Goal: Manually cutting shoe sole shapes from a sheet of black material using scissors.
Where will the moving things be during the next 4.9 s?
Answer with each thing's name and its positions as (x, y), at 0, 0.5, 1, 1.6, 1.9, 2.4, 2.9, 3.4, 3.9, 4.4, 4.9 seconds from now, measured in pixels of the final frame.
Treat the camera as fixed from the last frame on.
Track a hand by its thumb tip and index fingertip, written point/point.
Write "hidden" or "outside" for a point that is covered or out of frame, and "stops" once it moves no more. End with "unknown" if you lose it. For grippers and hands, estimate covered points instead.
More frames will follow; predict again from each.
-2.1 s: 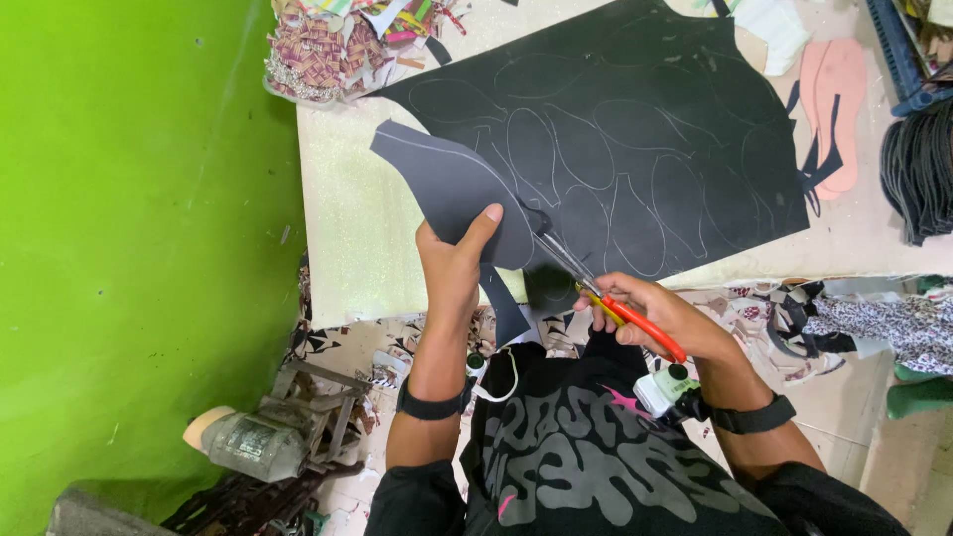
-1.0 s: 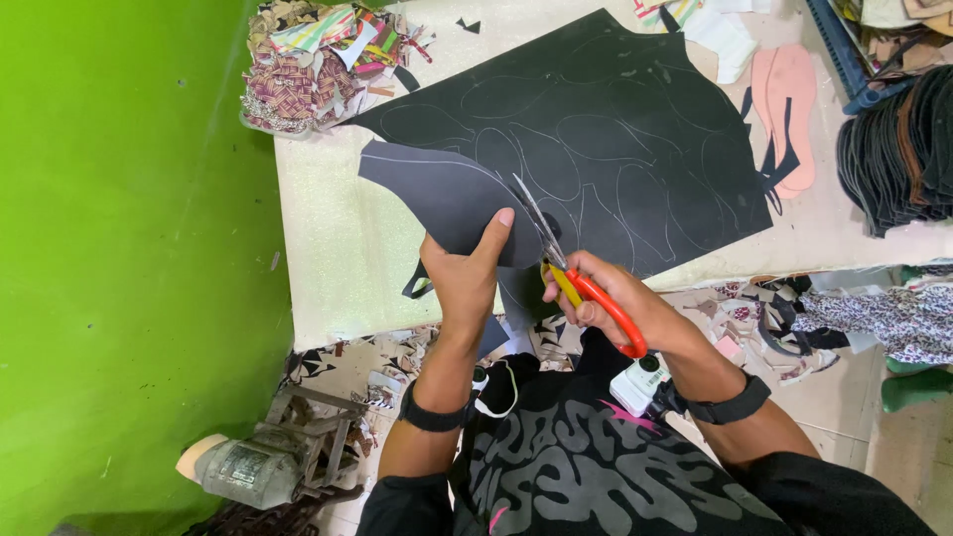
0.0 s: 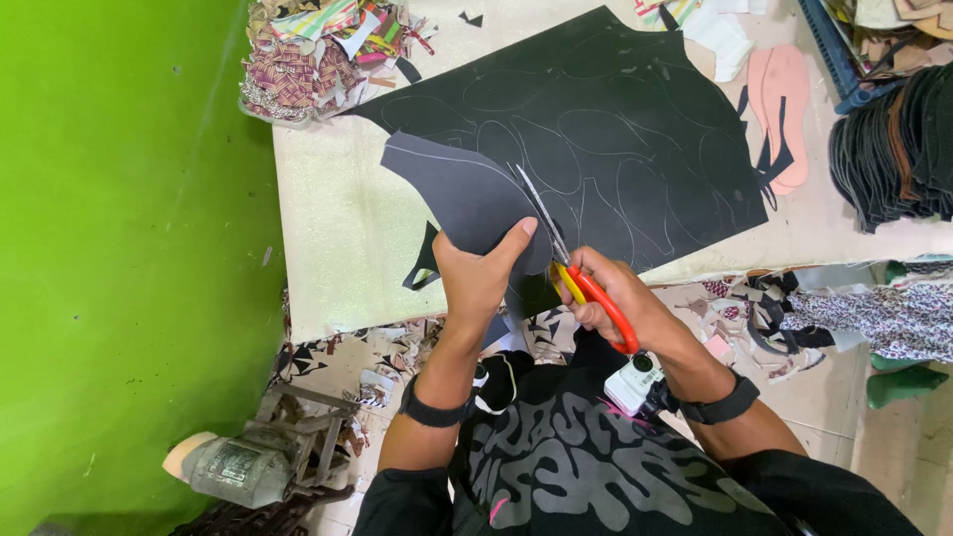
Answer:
scissors with red and yellow handles: (569, 265) (571, 263) (568, 262) (560, 258) (556, 253) (552, 251) (547, 250) (553, 249) stops
left hand: (526, 222)/(512, 209) (529, 225)/(515, 213) (535, 231)/(522, 220) (528, 230)/(519, 223) (526, 231)/(515, 222) (509, 215)/(507, 215) (507, 216)/(507, 219) (513, 217)/(513, 220) (512, 218)/(509, 218) (513, 222)/(511, 222) (497, 213)/(503, 214)
right hand: (569, 312)/(569, 286) (565, 307)/(567, 279) (582, 324)/(563, 279) (580, 313)/(554, 275) (575, 307)/(549, 270) (564, 309)/(544, 265) (560, 295)/(544, 275) (579, 301)/(554, 274) (571, 307)/(548, 271) (563, 302)/(545, 274) (546, 296)/(550, 264)

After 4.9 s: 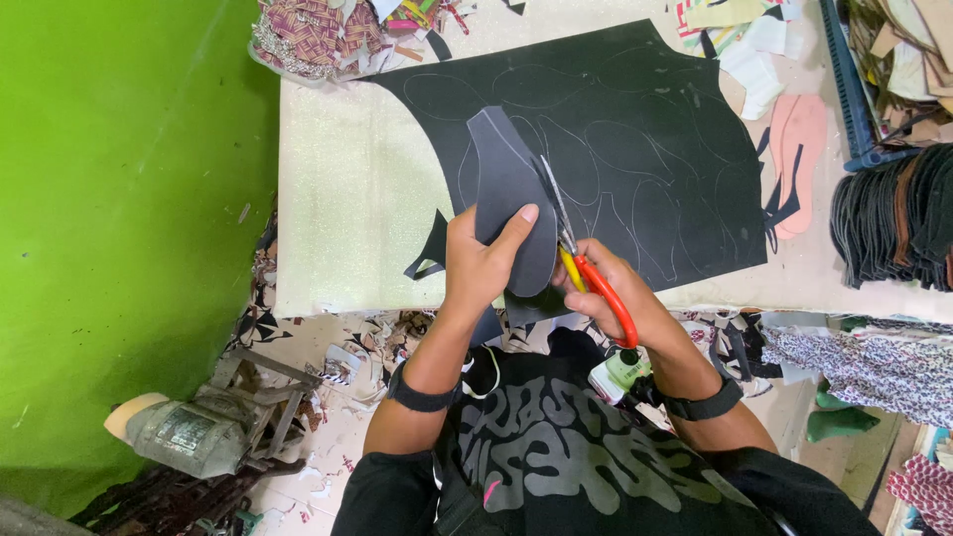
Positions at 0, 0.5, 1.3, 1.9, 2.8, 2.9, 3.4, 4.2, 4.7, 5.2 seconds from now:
scissors with red and yellow handles: (573, 253) (599, 260) (631, 258) (695, 230) (744, 202) (733, 203) (752, 217) (748, 196) (702, 262) (706, 246)
black sole-shaped piece: (512, 194) (462, 179) (495, 189) (579, 185) (632, 178) (645, 169) (655, 163) (563, 210) (584, 179) (632, 193)
left hand: (529, 211)/(532, 213) (476, 192)/(476, 179) (509, 206)/(497, 184) (590, 192)/(574, 170) (622, 176)/(625, 160) (627, 185)/(647, 149) (665, 199)/(696, 188) (537, 174)/(523, 172) (588, 177)/(574, 162) (650, 199)/(630, 182)
right hand: (560, 302)/(564, 270) (596, 286)/(615, 280) (641, 279)/(650, 271) (690, 280)/(696, 232) (734, 245)/(734, 200) (720, 240)/(727, 212) (747, 265)/(736, 213) (736, 227)/(733, 212) (737, 293)/(683, 279) (745, 278)/(678, 266)

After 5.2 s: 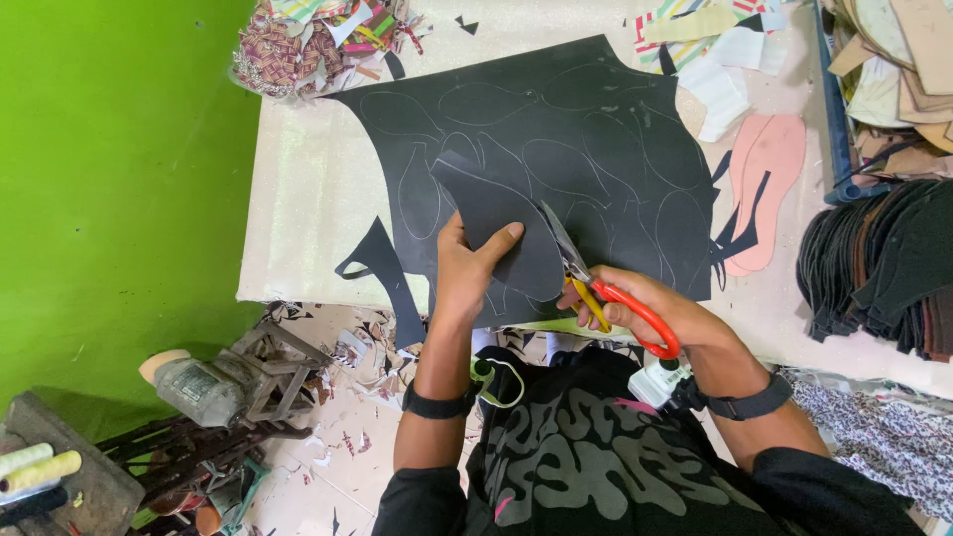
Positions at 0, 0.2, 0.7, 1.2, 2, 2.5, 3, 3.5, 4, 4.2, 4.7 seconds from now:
scissors with red and yellow handles: (585, 278) (580, 274) (572, 274) (571, 277) (571, 277) (568, 277) (566, 271) stops
black sole-shaped piece: (503, 219) (506, 230) (504, 235) (503, 234) (503, 239) stops
left hand: (516, 227)/(508, 208) (520, 235)/(511, 215) (529, 232)/(511, 216) (531, 238)/(514, 224) (535, 248)/(519, 231) (534, 253)/(522, 236) (537, 253)/(524, 233) (526, 247)/(513, 232) (529, 252)/(516, 237) stops
right hand: (604, 316)/(568, 295) (596, 311)/(571, 299) (569, 316)/(580, 302) (565, 317)/(582, 303) (569, 330)/(578, 302) (567, 327)/(579, 297) (559, 317)/(567, 282) (577, 340)/(565, 297) (558, 332)/(570, 294) (572, 325)/(564, 290) (561, 330)/(559, 282)

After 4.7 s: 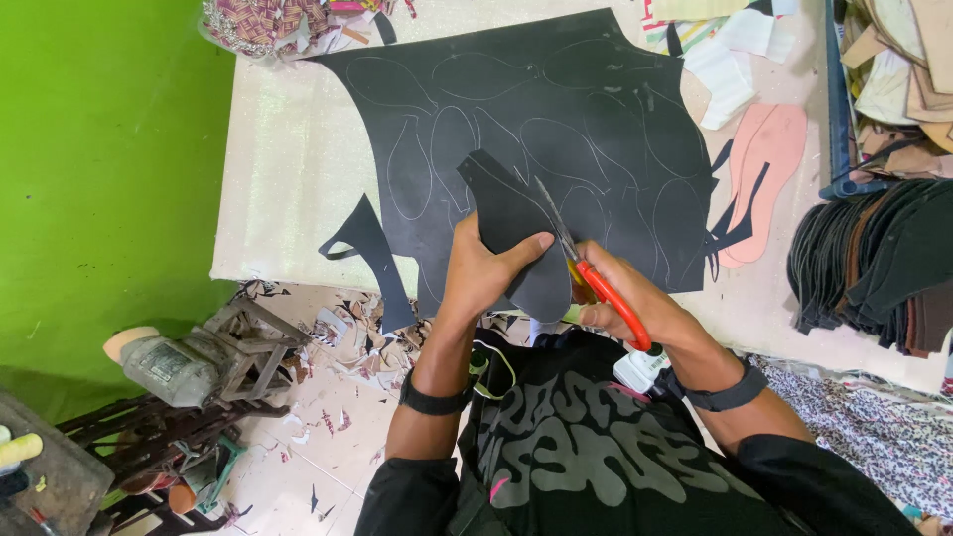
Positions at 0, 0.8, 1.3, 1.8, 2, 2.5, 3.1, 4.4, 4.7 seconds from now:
left hand: (547, 239)/(531, 220) (546, 243)/(532, 224) (550, 248)/(539, 228) (553, 255)/(540, 234) (554, 254)/(542, 230) (529, 221)/(529, 222) (517, 218)/(519, 216) (523, 222)/(524, 222) (523, 227)/(522, 226)
right hand: (577, 321)/(569, 270) (575, 315)/(571, 273) (591, 323)/(577, 278) (592, 323)/(581, 279) (593, 326)/(576, 279) (568, 304)/(578, 279) (570, 311)/(573, 284) (566, 330)/(577, 283) (568, 329)/(577, 280)

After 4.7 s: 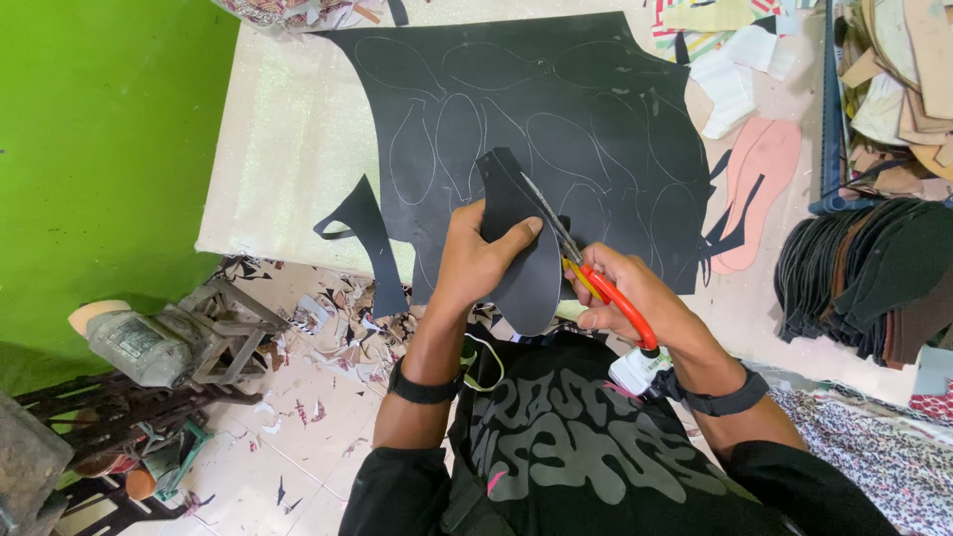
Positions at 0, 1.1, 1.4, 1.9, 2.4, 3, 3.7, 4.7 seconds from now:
black sole-shaped piece: (523, 240) (527, 259) (527, 257) (530, 258) (534, 260) (531, 267) stops
left hand: (535, 223)/(533, 221) (540, 238)/(540, 238) (529, 221)/(526, 243) (532, 220)/(529, 244) (538, 223)/(538, 246) (537, 229)/(538, 250) (537, 233)/(546, 252) (514, 204)/(515, 228)
right hand: (573, 327)/(581, 280) (590, 334)/(574, 281) (604, 335)/(573, 291) (598, 345)/(581, 297) (588, 342)/(557, 281) (575, 340)/(563, 281) (577, 339)/(554, 275) (567, 338)/(572, 281)

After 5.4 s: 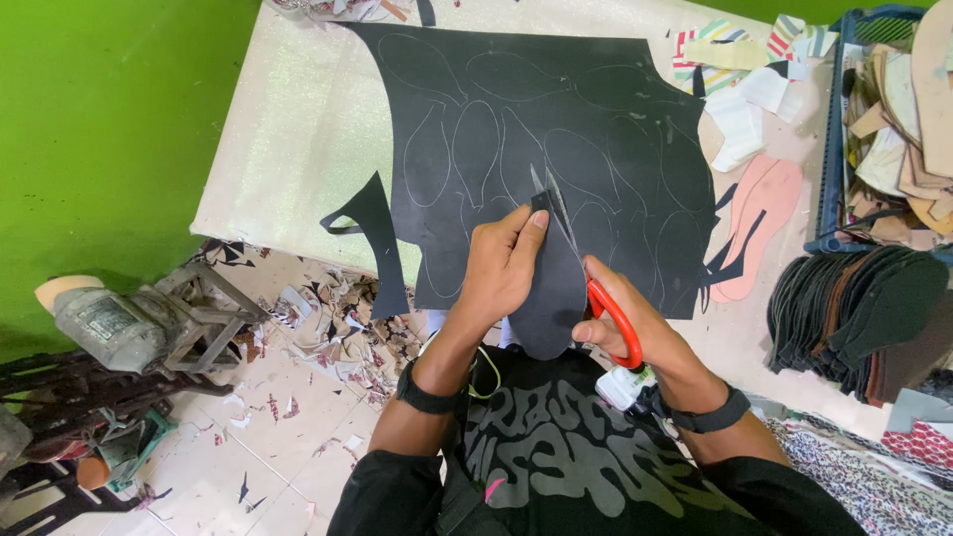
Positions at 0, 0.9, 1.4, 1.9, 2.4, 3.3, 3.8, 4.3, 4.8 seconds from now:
scissors with red and yellow handles: (581, 266) (581, 264) (583, 263) (585, 265) (589, 238) (581, 250) (550, 214) (538, 225) (494, 231)
black sole-shaped piece: (551, 280) (552, 283) (555, 292) (558, 298) (556, 296) (480, 176) (417, 123) (413, 137) (382, 183)
left hand: (541, 215)/(539, 234) (541, 220)/(538, 244) (548, 224)/(537, 256) (554, 230)/(540, 260) (547, 240)/(545, 260) (426, 175)/(422, 165) (371, 163)/(361, 155) (365, 164)/(352, 153) (363, 139)/(359, 125)
right hand: (580, 340)/(586, 294) (575, 326)/(588, 295) (577, 323)/(583, 287) (582, 336)/(567, 274) (586, 295)/(577, 259) (586, 275)/(606, 251) (538, 238)/(558, 222) (537, 247)/(552, 231) (486, 277)/(488, 230)

